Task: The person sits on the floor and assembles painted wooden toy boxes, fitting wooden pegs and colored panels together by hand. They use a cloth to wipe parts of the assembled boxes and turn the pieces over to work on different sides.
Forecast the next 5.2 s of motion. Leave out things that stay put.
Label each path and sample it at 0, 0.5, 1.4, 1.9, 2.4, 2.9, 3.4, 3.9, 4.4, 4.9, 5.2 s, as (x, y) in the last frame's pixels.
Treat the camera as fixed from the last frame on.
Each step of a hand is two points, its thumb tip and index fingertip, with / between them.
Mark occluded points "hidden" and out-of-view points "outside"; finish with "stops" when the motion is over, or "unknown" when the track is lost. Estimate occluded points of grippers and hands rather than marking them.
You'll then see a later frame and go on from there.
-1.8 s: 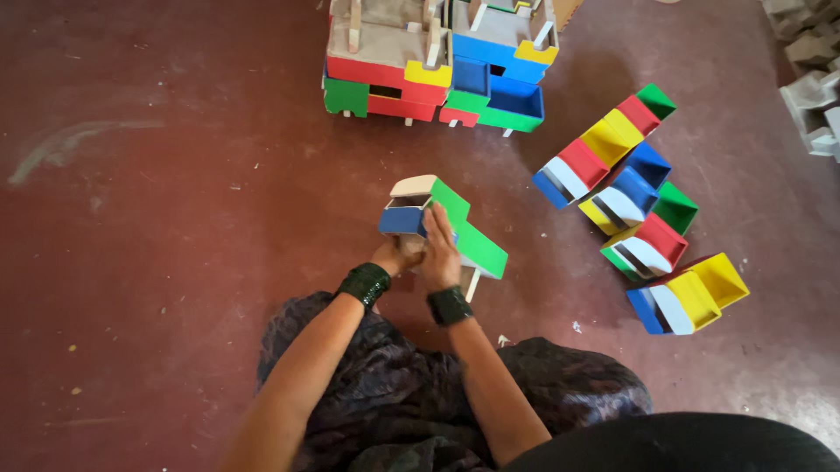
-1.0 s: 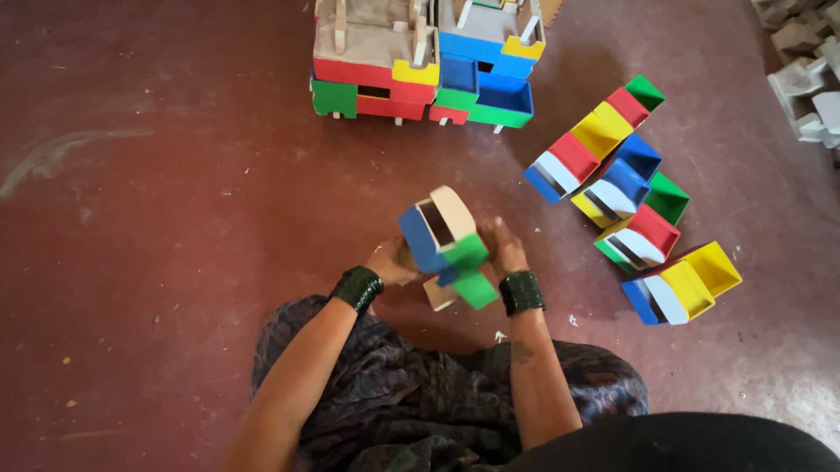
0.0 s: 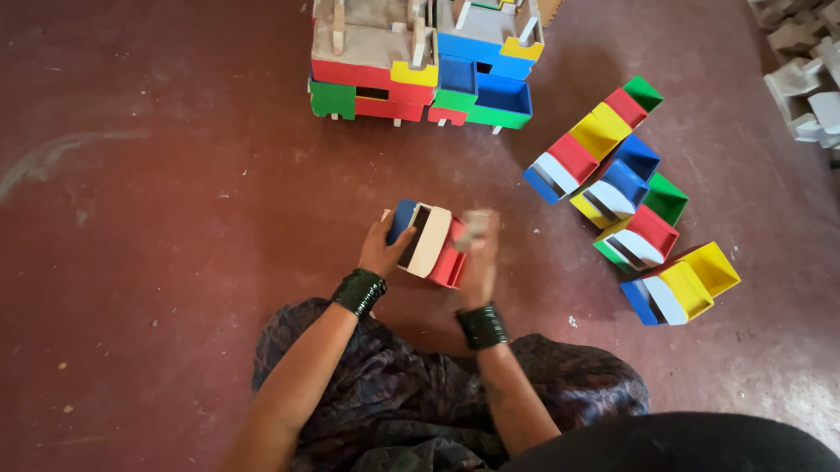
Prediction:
wooden toy truck with blue front, green sides and red bed: (430, 245) (429, 246) (438, 259) (426, 266) (428, 267) (427, 268) (431, 267) (428, 263) (432, 265) (431, 263) (428, 253)
small crumpled beige cloth: (471, 232) (455, 232) (507, 257) (460, 255) (468, 274) (434, 246) (490, 288) (490, 289) (492, 289) (491, 291) (491, 275)
left hand: (414, 229)/(394, 208) (415, 230)/(394, 203) (409, 248)/(407, 213) (406, 259)/(420, 221) (397, 252)/(410, 221) (396, 254)/(412, 222) (396, 253)/(413, 222) (398, 247)/(386, 204) (400, 249)/(388, 213) (398, 251)/(386, 214) (388, 241)/(385, 208)
right hand: (472, 242)/(485, 216) (462, 241)/(464, 228) (517, 267)/(519, 256) (467, 265)/(461, 253) (472, 274)/(471, 265) (440, 263)/(434, 250) (493, 293)/(490, 278) (492, 291)/(490, 278) (494, 290)/(492, 278) (492, 289)/(492, 277) (492, 275)/(495, 262)

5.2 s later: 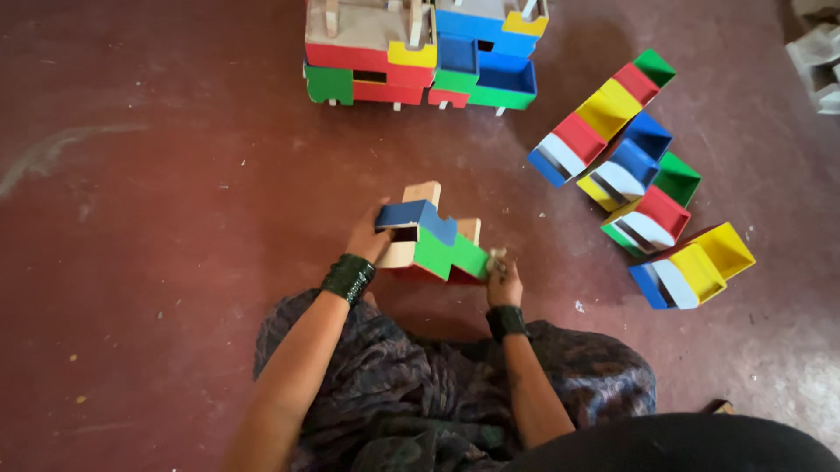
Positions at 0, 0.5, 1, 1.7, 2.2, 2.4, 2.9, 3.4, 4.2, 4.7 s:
small crumpled beige cloth: (496, 261) (445, 228) (490, 258) (488, 255) (466, 244) (498, 262) (500, 270) (501, 278) (555, 260) (463, 226)
left hand: (392, 229)/(387, 195) (381, 227)/(379, 199) (390, 229)/(386, 198) (386, 227)/(383, 197) (384, 228)/(381, 198) (386, 226)/(384, 196) (397, 238)/(408, 199) (404, 238)/(397, 199) (399, 224)/(375, 201) (406, 221)/(391, 195)
right hand: (497, 261)/(500, 248) (443, 251)/(437, 236) (492, 263)/(488, 251) (487, 258)/(487, 247) (467, 254)/(468, 246) (492, 261)/(495, 252) (463, 269)/(466, 261) (503, 270)/(505, 261) (560, 256)/(567, 254) (477, 256)/(471, 231)

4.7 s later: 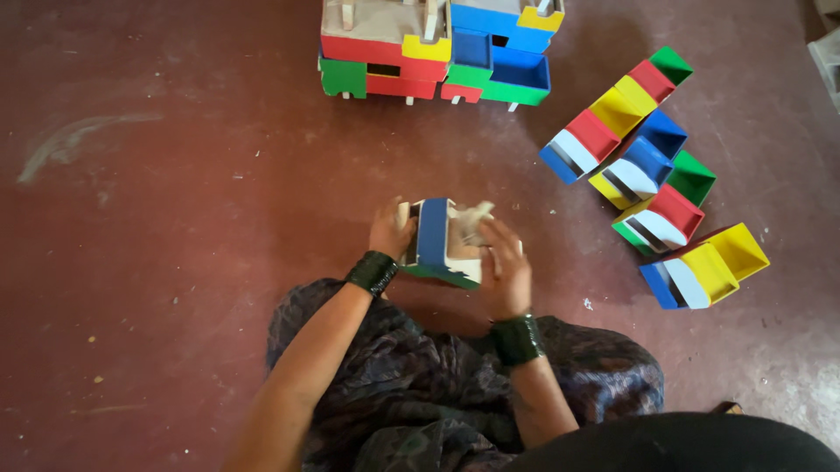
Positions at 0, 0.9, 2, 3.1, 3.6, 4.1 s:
wooden toy truck with blue front, green sides and red bed: (444, 243) (458, 258) (445, 250) (447, 241) (435, 246) (438, 247)
small crumpled beige cloth: (472, 220) (483, 254) (457, 262) (516, 233) (465, 227) (472, 238)
left hand: (415, 216)/(400, 189) (438, 232)/(435, 199) (418, 218)/(414, 187) (400, 204)/(392, 174) (404, 212)/(403, 181) (397, 211)/(398, 181)
right hand: (486, 250)/(481, 226) (484, 246)/(487, 230) (453, 273)/(456, 264) (527, 238)/(527, 220) (486, 257)/(471, 241) (466, 258)/(464, 236)

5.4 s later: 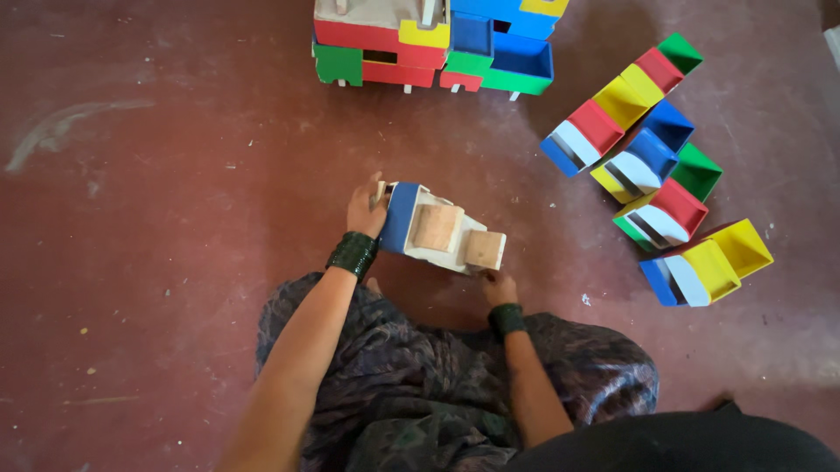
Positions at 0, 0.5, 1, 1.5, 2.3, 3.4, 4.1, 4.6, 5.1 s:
small crumpled beige cloth: hidden (461, 248) (440, 246) (437, 241) (464, 243) (475, 237) (465, 213) (458, 197) (475, 283)
right hand: (475, 263)/(480, 257) (451, 260)/(456, 259) (438, 276)/(437, 256) (436, 261)/(438, 246) (484, 239)/(490, 232) (475, 237)/(486, 225) (462, 222)/(464, 206) (461, 215)/(462, 205) (487, 290)/(490, 279)

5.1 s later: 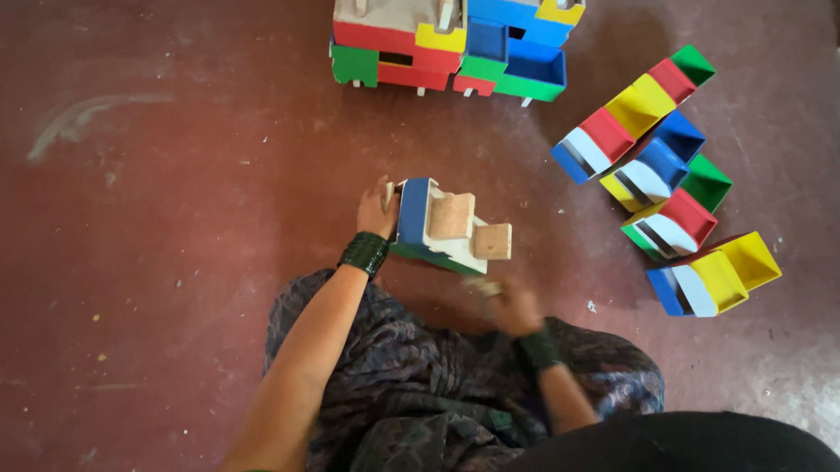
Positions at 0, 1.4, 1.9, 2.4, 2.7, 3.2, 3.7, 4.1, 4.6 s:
wooden toy truck with blue front, green sides and red bed: (445, 227) (444, 225) (445, 225) (453, 225) (452, 225) (470, 227) (491, 222) (493, 226) (470, 210)
small crumpled beige cloth: (480, 286) (527, 252) (484, 272) (508, 217) (445, 199) (479, 255) (535, 218) (548, 229) (474, 231)
left hand: (397, 192)/(386, 170) (395, 187)/(379, 167) (397, 186)/(381, 165) (420, 200)/(407, 175) (426, 202)/(415, 175) (436, 212)/(435, 195) (463, 246)/(461, 210) (460, 254)/(474, 228) (468, 264)/(458, 233)
right hand: (492, 293)/(495, 282) (521, 246)/(523, 224) (477, 265)/(480, 251) (505, 232)/(513, 214) (458, 204)/(448, 189) (488, 277)/(477, 263) (546, 238)/(529, 222) (552, 243)/(547, 226) (477, 251)/(472, 231)

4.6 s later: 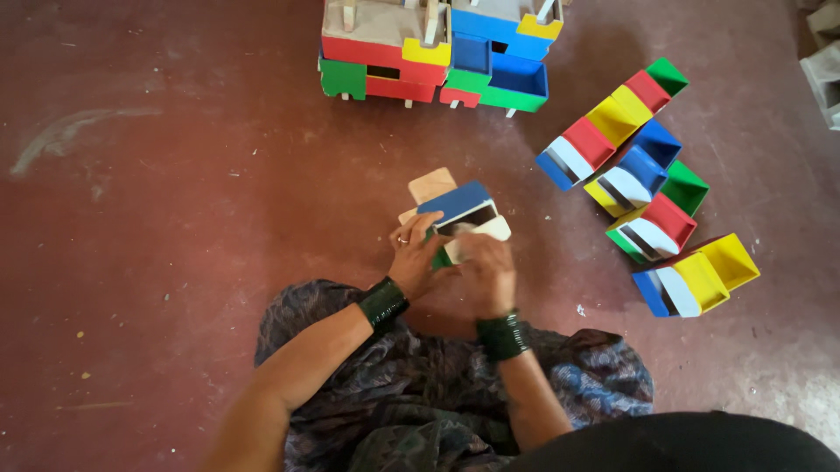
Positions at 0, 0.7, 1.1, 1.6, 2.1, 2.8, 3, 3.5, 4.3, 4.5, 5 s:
wooden toy truck with blue front, green sides and red bed: (459, 218) (451, 212) (416, 197) (411, 196) (415, 198) (414, 198) (411, 195) (404, 196) (425, 208) (457, 224) (457, 231)
small crumpled beige cloth: (463, 237) (472, 222) (479, 235) (451, 187) (448, 215) (440, 203) (418, 222) (438, 262) (464, 267) (503, 274) (503, 280)
left hand: (458, 271)/(448, 241) (462, 266)/(448, 237) (420, 218)/(413, 181) (413, 217)/(409, 180) (417, 217)/(412, 179) (415, 208)/(411, 182) (411, 205)/(406, 179) (403, 208)/(390, 178) (387, 203)/(377, 179) (409, 211)/(405, 188) (409, 232)/(402, 222)
right hand: (467, 257)/(462, 237) (478, 232)/(472, 219) (483, 240)/(489, 228) (455, 193)/(454, 176) (454, 221)/(450, 205) (439, 206)/(438, 195) (424, 233)/(421, 214) (442, 253)/(445, 238) (470, 254)/(464, 246) (511, 269)/(504, 261) (513, 282)/(511, 268)

